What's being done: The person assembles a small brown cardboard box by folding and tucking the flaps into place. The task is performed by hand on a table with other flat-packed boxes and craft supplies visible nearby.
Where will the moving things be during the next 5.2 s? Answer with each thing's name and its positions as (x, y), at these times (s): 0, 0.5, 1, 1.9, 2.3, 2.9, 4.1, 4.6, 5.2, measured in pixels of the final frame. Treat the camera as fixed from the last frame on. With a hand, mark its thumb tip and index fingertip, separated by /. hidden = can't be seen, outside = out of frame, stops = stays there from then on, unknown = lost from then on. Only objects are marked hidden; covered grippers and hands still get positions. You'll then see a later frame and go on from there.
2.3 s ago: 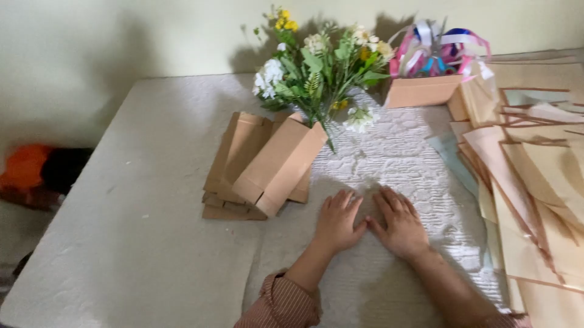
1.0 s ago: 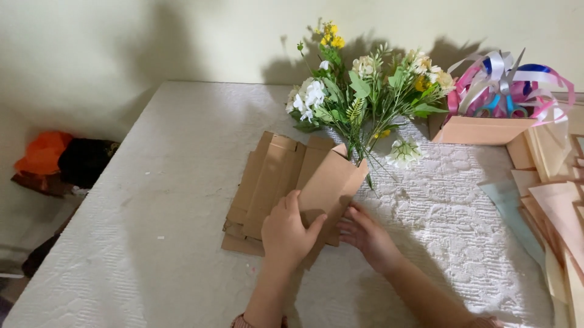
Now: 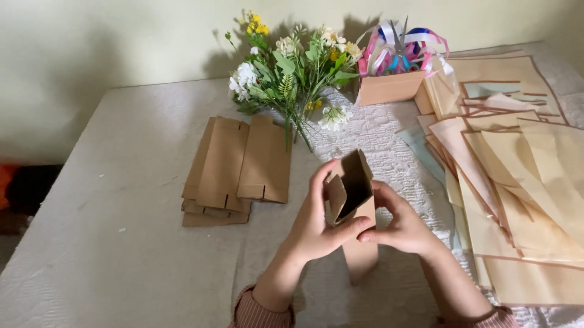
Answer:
small brown cardboard box: (353, 211) (365, 198) (369, 209) (366, 206) (358, 195) (358, 215) (361, 216) (362, 223) (368, 229)
left hand: (367, 222)/(330, 158) (381, 239)/(364, 172) (371, 241)/(362, 210) (376, 233)/(341, 196) (386, 236)/(347, 187) (352, 194)/(349, 195) (362, 197)/(366, 198) (359, 226)/(362, 228) (369, 265)/(373, 245)
right hand: (356, 245)/(358, 185) (395, 209)/(408, 186) (389, 211)/(393, 211) (388, 228)/(397, 219) (383, 217)/(380, 209) (377, 196)/(373, 193) (378, 200)/(371, 200) (406, 229)/(376, 225) (385, 261)/(368, 256)

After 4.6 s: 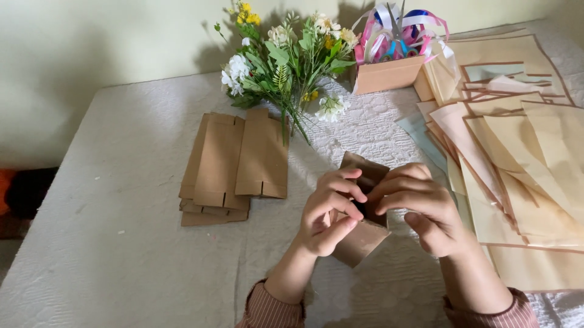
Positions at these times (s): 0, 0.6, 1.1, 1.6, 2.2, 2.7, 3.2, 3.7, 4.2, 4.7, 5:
small brown cardboard box: (361, 212) (368, 218) (362, 213) (365, 204) (400, 209) (376, 202) (388, 197) stops
left hand: (358, 216)/(361, 218) (368, 254)/(373, 235) (353, 217)/(348, 218) (354, 233)/(337, 224) (380, 261)/(360, 247) (394, 223)/(332, 174) (394, 217)/(368, 171) (397, 216)/(356, 164) (392, 211)/(367, 170) (396, 212)/(373, 173) (391, 210)/(374, 176)
right hand: (406, 218)/(375, 215) (385, 251)/(367, 245) (397, 228)/(394, 212) (391, 203)/(385, 160) (430, 191)/(415, 160) (404, 195)/(390, 162) (412, 186)/(404, 150) (410, 185)/(395, 151) (413, 178)/(392, 150) (415, 176)/(391, 156) (415, 175)/(393, 156)

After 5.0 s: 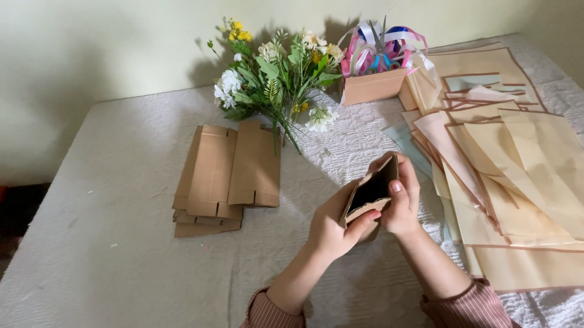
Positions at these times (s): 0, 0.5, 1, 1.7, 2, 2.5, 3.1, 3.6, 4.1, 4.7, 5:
small brown cardboard box: (370, 199) (359, 201) (361, 199) (382, 224) (379, 214) (367, 204) (366, 204) (362, 205) (362, 205) (363, 213) (360, 202)
left hand: (377, 212)/(360, 180) (375, 220)/(339, 172) (380, 216)/(340, 168) (387, 259)/(371, 198) (389, 250)/(375, 200) (380, 235)/(342, 161) (375, 232)/(341, 160) (346, 198)/(346, 159) (346, 190)/(351, 163) (354, 200)/(355, 172) (336, 185)/(346, 165)
right hand: (398, 178)/(378, 161) (388, 192)/(365, 158) (402, 192)/(372, 157) (386, 201)/(385, 195) (386, 176)/(388, 183) (368, 181)/(371, 153) (367, 178)/(368, 162) (365, 176)/(369, 156) (365, 190)/(371, 157) (368, 240)/(350, 200) (372, 213)/(377, 178)

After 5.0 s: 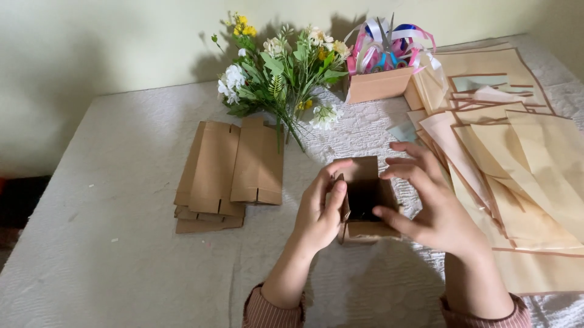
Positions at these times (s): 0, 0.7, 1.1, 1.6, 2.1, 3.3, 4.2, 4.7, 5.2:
small brown cardboard box: (366, 202) (368, 188) (354, 189) (352, 187) (353, 186) (359, 189) (354, 187) stops
left hand: (342, 184)/(352, 164) (358, 191)/(346, 188) (341, 177)/(330, 190) (342, 179)/(336, 180) (339, 173)/(333, 191) (344, 174)/(338, 180) (335, 171)/(335, 179) (339, 173)/(340, 174) (335, 170)/(333, 186)
right hand: (378, 213)/(384, 178) (379, 200)/(378, 196) (377, 181)/(374, 181) (375, 181)/(371, 189) (375, 170)/(374, 190) (377, 174)/(374, 187) (383, 169)/(378, 179) (370, 178)/(369, 177) (371, 176)/(369, 183)

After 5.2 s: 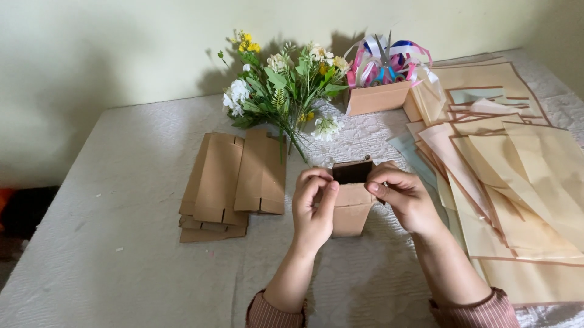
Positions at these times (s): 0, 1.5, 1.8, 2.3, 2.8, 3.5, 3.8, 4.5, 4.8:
small brown cardboard box: (352, 198) (360, 224) (361, 219) (363, 211) (368, 226) (367, 217) stops
left hand: (334, 180)/(332, 196) (346, 209)/(347, 207) (347, 203)/(350, 198) (350, 194)/(349, 192) (357, 214)/(355, 209) (352, 199)/(356, 193) (346, 196)/(349, 192) (342, 194)/(345, 191) (346, 193)/(350, 189)
right hand: (369, 186)/(368, 193) (373, 209)/(371, 193) (372, 201)/(371, 196) (374, 188)/(371, 183) (378, 206)/(378, 204) (379, 190)/(382, 191) (374, 191)/(375, 193) (393, 206)/(401, 175) (388, 217)/(395, 182)

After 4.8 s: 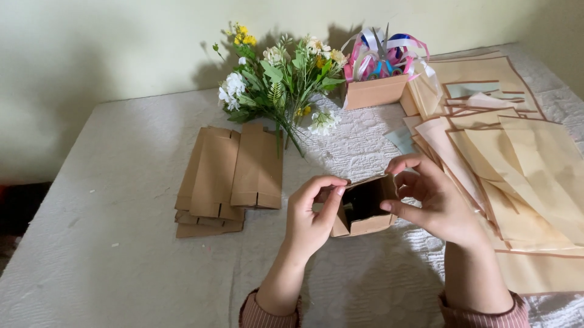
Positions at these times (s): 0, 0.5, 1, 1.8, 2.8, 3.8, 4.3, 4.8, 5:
small brown cardboard box: (363, 206) (359, 218) (360, 202) (352, 209) (356, 202) (356, 215) (358, 208) (357, 218) (356, 217)
left hand: (342, 185)/(346, 181) (330, 198)/(335, 207) (335, 193)/(342, 165) (352, 192)/(342, 175) (360, 200)/(356, 184) (358, 198)/(345, 202) (352, 189)/(353, 189) (352, 195)/(347, 202) (349, 193)/(343, 203)
right hand: (384, 210)/(391, 175) (380, 244)/(383, 196) (382, 230)/(377, 194) (366, 241)/(363, 212) (373, 229)/(362, 200) (357, 237)/(351, 231) (363, 229)/(359, 230) (361, 244)/(355, 242) (361, 239)/(354, 240)

